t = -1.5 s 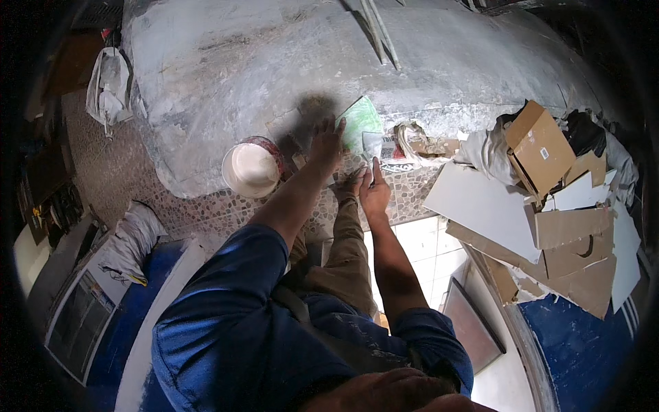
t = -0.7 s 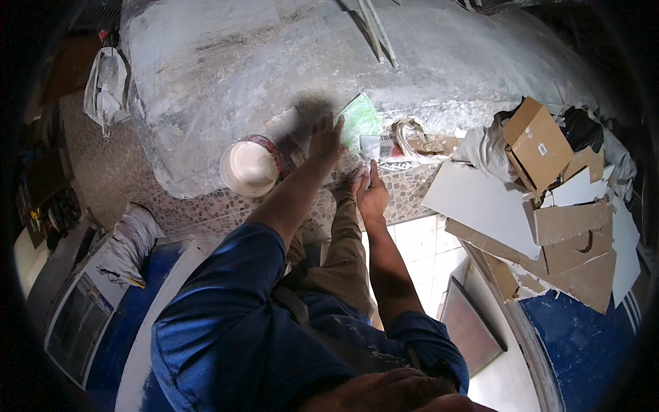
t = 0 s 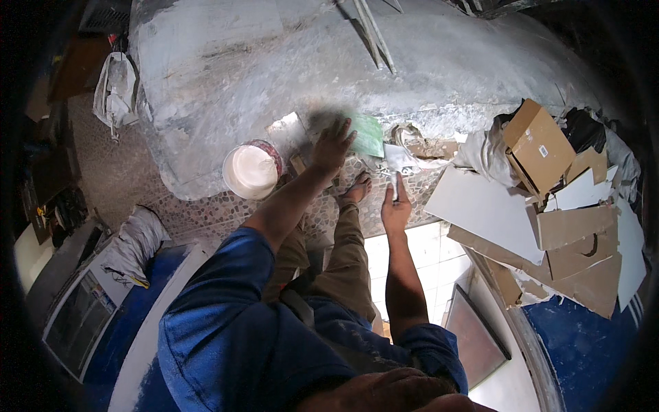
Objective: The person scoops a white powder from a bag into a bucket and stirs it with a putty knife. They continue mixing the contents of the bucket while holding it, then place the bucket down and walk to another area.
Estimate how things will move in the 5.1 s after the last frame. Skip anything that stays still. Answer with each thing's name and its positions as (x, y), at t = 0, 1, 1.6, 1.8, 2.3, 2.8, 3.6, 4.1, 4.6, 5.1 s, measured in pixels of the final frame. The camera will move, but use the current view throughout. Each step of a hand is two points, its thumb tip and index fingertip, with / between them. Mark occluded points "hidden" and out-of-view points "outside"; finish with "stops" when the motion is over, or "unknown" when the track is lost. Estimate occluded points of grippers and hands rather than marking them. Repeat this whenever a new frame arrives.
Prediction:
metal putty knife: (394, 165) (372, 151) (365, 158) (368, 136) (372, 140) (374, 132) (377, 123) (377, 159) (386, 160) (348, 156)
green plastic sheet: (367, 135) (356, 136) (359, 136) (358, 138) (361, 140) (362, 142) (362, 141) (367, 142) (367, 140) (335, 134)
left hand: (343, 151)/(352, 132) (337, 124)/(328, 112) (350, 161)/(336, 126) (350, 159)/(338, 126) (352, 162)/(340, 126) (351, 159)/(340, 125) (352, 162)/(340, 125) (348, 151)/(349, 125) (354, 143)/(349, 139) (326, 140)/(314, 130)
right hand: (390, 184)/(399, 170) (369, 171)/(376, 159) (365, 178)/(370, 163) (366, 154)/(371, 145) (378, 156)/(377, 145) (383, 145)/(382, 135) (389, 136)/(386, 126) (383, 179)/(383, 166) (387, 178)/(392, 164) (350, 175)/(355, 160)

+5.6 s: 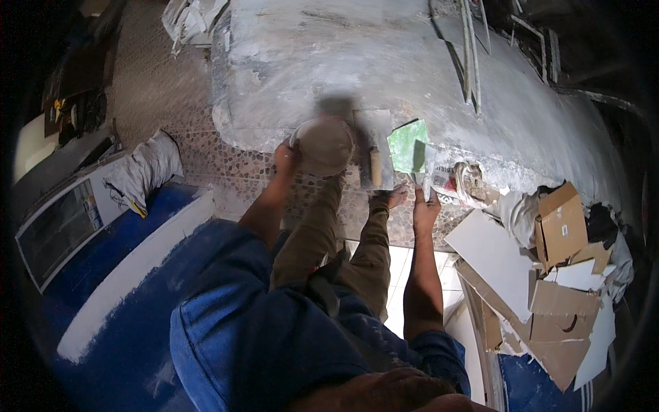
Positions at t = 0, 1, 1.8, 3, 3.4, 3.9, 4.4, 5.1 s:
metal putty knife: (427, 173) (492, 225) (508, 211) (488, 259) (470, 233) (485, 245) (476, 222) (499, 211)
small red and white bucket: (323, 146) (464, 224) (477, 216) (474, 243) (460, 226) (481, 231) (487, 208) (486, 166)
white sack holding scraps: (466, 185) (466, 185) (466, 185) (443, 184) (448, 183) (450, 188) (450, 191) (465, 194)
left hand: (302, 145)/(295, 140) (451, 208)/(452, 199) (406, 197)/(398, 188) (409, 217)/(412, 214) (433, 199)/(432, 189) (426, 166)/(425, 168) (443, 180)/(434, 167) (477, 158)/(472, 138)
right hand: (417, 187)/(425, 182) (462, 232)/(467, 225) (493, 205)/(492, 221) (474, 251)/(473, 253) (456, 230)/(457, 237) (467, 236)/(474, 241) (463, 225)/(480, 229) (483, 209)/(479, 211)

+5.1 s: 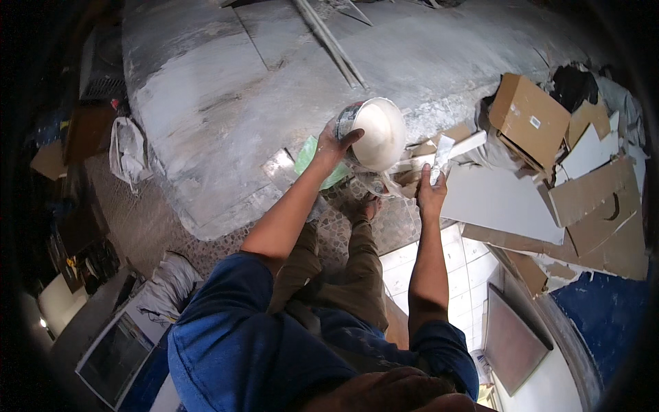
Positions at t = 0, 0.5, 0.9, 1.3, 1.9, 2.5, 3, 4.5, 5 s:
metal putty knife: (442, 158) (383, 156) (314, 172) (290, 165) (258, 185) (277, 195) (271, 222) (262, 206) (275, 212)
small red and white bucket: (371, 134) (329, 177) (279, 206) (253, 190) (224, 200) (235, 197) (239, 209) (231, 207) (236, 205)
left hand: (363, 133)/(356, 118) (279, 161)/(307, 154) (252, 202)/(259, 179) (217, 195)/(238, 181) (223, 206)/(214, 187) (235, 209)/(220, 193) (240, 222)/(222, 210) (231, 220)/(211, 212) (230, 215)/(211, 208)
right hand: (422, 169)/(424, 172) (377, 175)/(369, 174) (305, 198)/(315, 205) (289, 184)/(290, 184) (272, 195)/(269, 177) (279, 198)/(275, 185) (277, 225)/(282, 222) (261, 208)/(265, 194) (273, 216)/(276, 205)

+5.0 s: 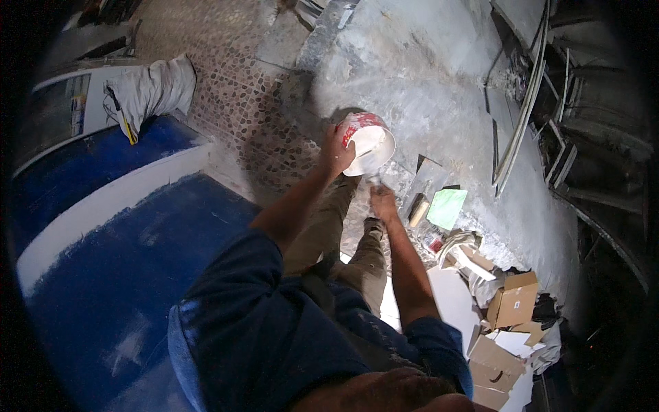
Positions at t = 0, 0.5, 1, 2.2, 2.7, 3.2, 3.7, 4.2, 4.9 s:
metal putty knife: (375, 181) (376, 159) (376, 171) (383, 171) (387, 174) (369, 162) (396, 154) (380, 170) (390, 171)
left hand: (346, 140)/(341, 114) (351, 151)/(334, 126) (372, 147)/(370, 118) (367, 134)/(354, 112) (369, 135)/(355, 115) (363, 144)/(347, 110) (362, 140)/(372, 122) (367, 134)/(370, 115) (367, 133)/(371, 113)
right hand: (374, 184)/(380, 177) (377, 177)/(384, 171) (382, 177)/(387, 169) (383, 171)/(388, 172) (389, 177)/(392, 174) (374, 181)/(379, 179) (397, 167)/(400, 158) (384, 178)/(387, 175) (394, 177)/(400, 171)

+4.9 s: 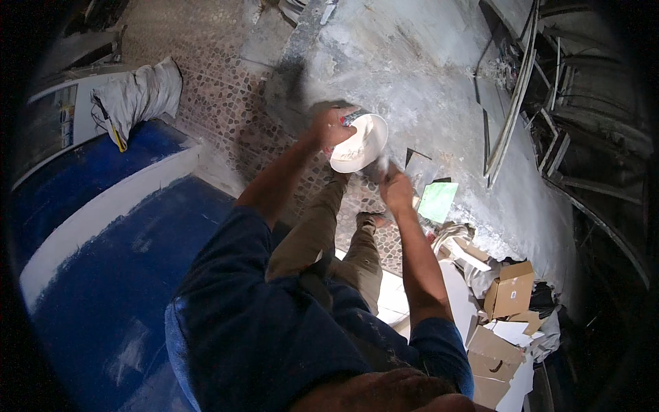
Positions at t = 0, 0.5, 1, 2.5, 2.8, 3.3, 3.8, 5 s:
metal putty knife: (379, 167) (366, 162) (382, 162) (382, 159) (388, 150) (362, 164) (384, 168) (374, 170)
left hand: (354, 130)/(357, 109) (351, 131)/(354, 108) (350, 131)/(349, 106) (363, 134)/(362, 118) (365, 133)/(365, 114) (358, 133)/(357, 114) (357, 135)/(350, 103) (341, 133)/(333, 122)
right hand: (383, 173)/(389, 167) (372, 173)/(373, 175) (379, 167)/(386, 170) (383, 160)/(389, 146) (383, 158)/(388, 146) (372, 173)/(375, 171) (386, 164)/(388, 166) (387, 198)/(389, 181)

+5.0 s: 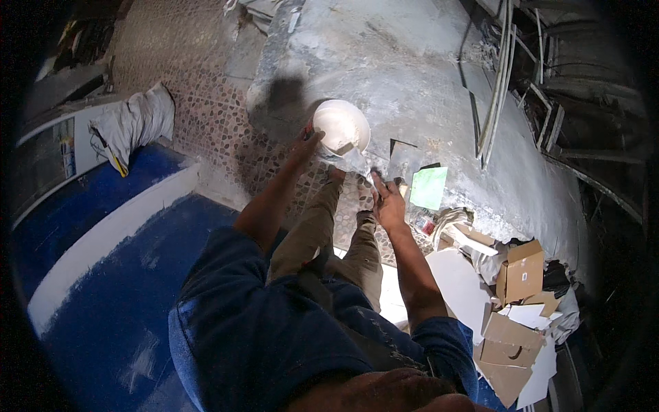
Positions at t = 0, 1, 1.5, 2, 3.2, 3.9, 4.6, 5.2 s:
metal putty knife: (357, 165) (450, 289) (461, 279) (478, 271) (471, 289) (485, 242) (475, 203) (504, 212)
small red and white bucket: (340, 129) (463, 245) (474, 244) (474, 250) (489, 234) (483, 219) (473, 205) (497, 211)
left hand: (322, 133)/(315, 125) (448, 243)/(458, 245) (452, 243)/(474, 235) (461, 247)/(470, 251) (478, 236)/(483, 218) (470, 213)/(472, 199) (457, 212)/(463, 185) (482, 202)/(489, 179)
right hand: (374, 191)/(374, 174) (440, 296)/(439, 292) (452, 288)/(450, 284) (468, 283)/(471, 281) (460, 290)/(460, 286) (470, 265)/(482, 256) (468, 216)/(475, 208) (489, 234)/(498, 221)

